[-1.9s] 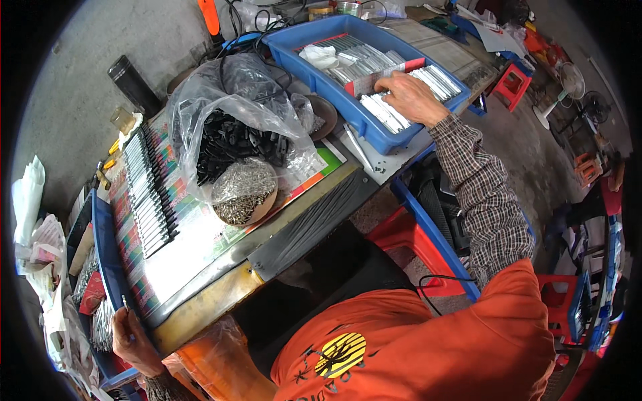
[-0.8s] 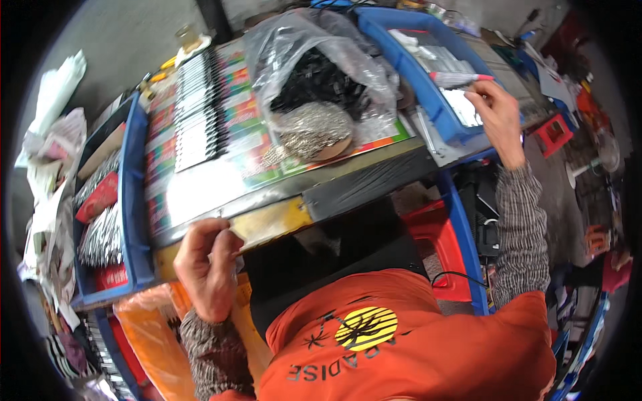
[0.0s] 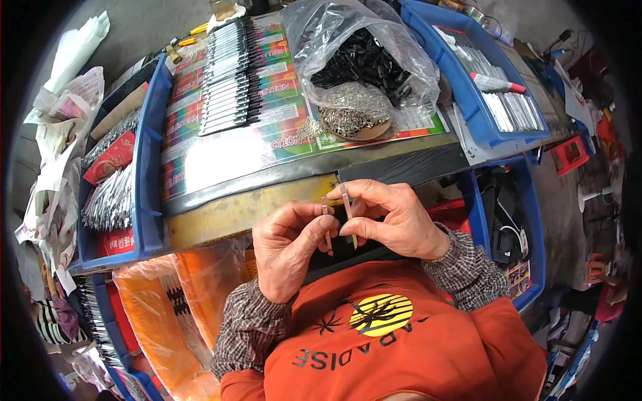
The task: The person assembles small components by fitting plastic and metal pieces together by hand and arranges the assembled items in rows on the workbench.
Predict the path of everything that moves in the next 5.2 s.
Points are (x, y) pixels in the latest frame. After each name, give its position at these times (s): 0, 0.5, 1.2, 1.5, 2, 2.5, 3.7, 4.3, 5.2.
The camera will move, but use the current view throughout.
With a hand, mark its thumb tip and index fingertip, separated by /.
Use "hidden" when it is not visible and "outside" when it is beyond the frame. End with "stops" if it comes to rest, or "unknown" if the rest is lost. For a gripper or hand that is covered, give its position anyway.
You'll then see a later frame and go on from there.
slim silver metal strip: (327, 229) (334, 216) (335, 211) (341, 236) (350, 209) (327, 208) (319, 209) (336, 223) (343, 236)
silver metal channel strip: (348, 211) (342, 216) (341, 210) (346, 236) (354, 209) (330, 209) (322, 210) (339, 224) (345, 238)
small black plastic end piece: hidden hidden hidden hidden hidden hidden (382, 90) (360, 201) (355, 228)
left hand: (326, 219)/(329, 212) (334, 219)/(337, 212) (336, 216)/(339, 210) (344, 229)/(348, 226) (349, 222)/(345, 210) (328, 216)/(326, 206) (315, 215)/(313, 206) (332, 230)/(333, 218) (341, 241)/(341, 231)
right hand: (343, 229)/(332, 192) (338, 234)/(327, 196) (338, 232)/(328, 192) (350, 217)/(338, 192) (355, 208)/(353, 200) (388, 102)/(393, 96) (378, 98)/(385, 86) (363, 205)/(356, 192) (358, 228)/(350, 222)

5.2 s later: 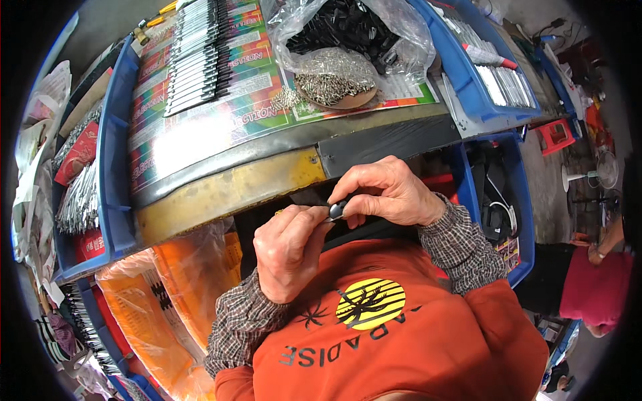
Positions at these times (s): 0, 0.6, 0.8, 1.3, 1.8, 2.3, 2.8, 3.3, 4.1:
small black plastic end piece: (339, 209) (345, 222) (344, 221) (347, 230) (347, 231) (342, 216) (308, 199) (311, 200) (322, 205)
left hand: (324, 223)/(324, 213) (331, 235)/(331, 223) (328, 235)/(328, 224) (334, 241)/(333, 233) (333, 241)/(334, 231) (323, 227)/(324, 216) (293, 215)/(291, 201) (294, 216)/(292, 203) (306, 223)/(302, 210)
right hand: (343, 209)/(334, 203) (346, 230)/(340, 215) (342, 229)/(340, 215) (351, 235)/(345, 224) (348, 236)/(342, 224) (356, 213)/(351, 196) (361, 115)/(361, 95) (365, 114)/(363, 99) (355, 162)/(362, 153)

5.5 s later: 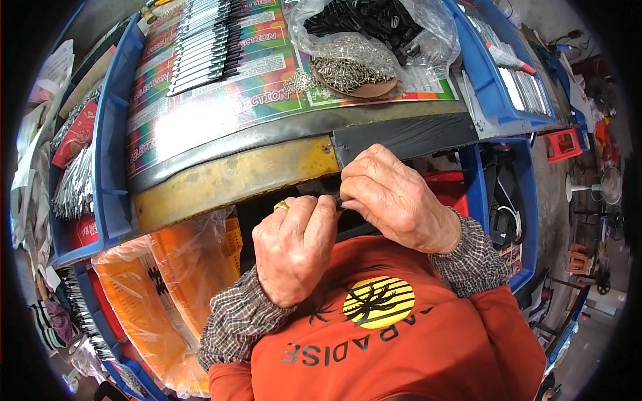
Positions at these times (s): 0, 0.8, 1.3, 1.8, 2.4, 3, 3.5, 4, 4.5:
small black plastic end piece: (339, 205) (341, 199) (331, 185) (313, 185) (320, 188) (323, 185) (329, 189) (329, 194) (320, 192)
tiny silver rivet: hidden hidden hidden hidden (375, 99) (381, 89) (338, 181) hidden hidden
left hand: (326, 213)/(327, 200) (329, 210)/(331, 193) (313, 202)/(313, 187) (300, 200)/(297, 187) (303, 201)/(303, 191) (306, 205)/(303, 192) (314, 202)/(310, 192) (322, 207)/(320, 193) (317, 205)/(314, 190)
right hand: (352, 202)/(350, 191) (343, 193)/(338, 205) (383, 119)/(384, 100) (379, 106)/(380, 85) (384, 99)/(387, 92) (387, 91)/(386, 85) (343, 185)/(349, 170) (336, 199)/(340, 183) (338, 204)/(332, 188)

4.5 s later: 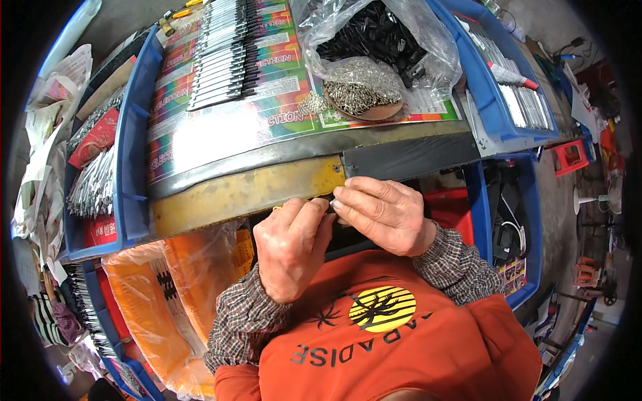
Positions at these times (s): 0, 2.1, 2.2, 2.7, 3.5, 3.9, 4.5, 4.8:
left hand: (326, 220)/(324, 206) (223, 53)/(232, 46) (225, 58)/(234, 52) (167, 126)/(170, 121) (94, 165)/(97, 156) (94, 172)/(93, 172) (88, 176)/(88, 179) (86, 161)/(87, 162)
right hand: (346, 219)/(341, 203) (370, 164)/(371, 152) (371, 163)/(371, 153) (379, 156)/(380, 147) unknown

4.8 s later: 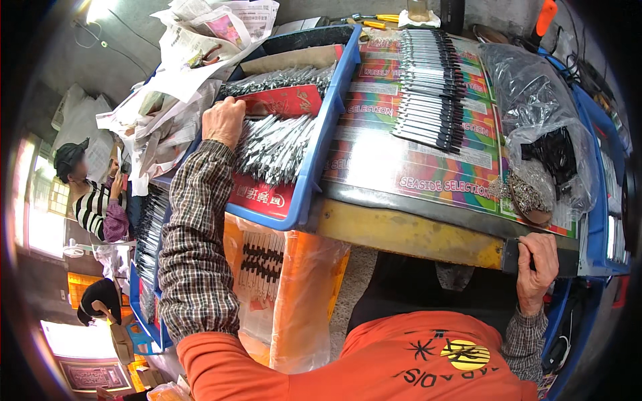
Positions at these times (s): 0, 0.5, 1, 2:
left hand: (237, 111)/(237, 113) (236, 106)/(234, 97) (234, 107)/(233, 97) (243, 115)/(242, 112)

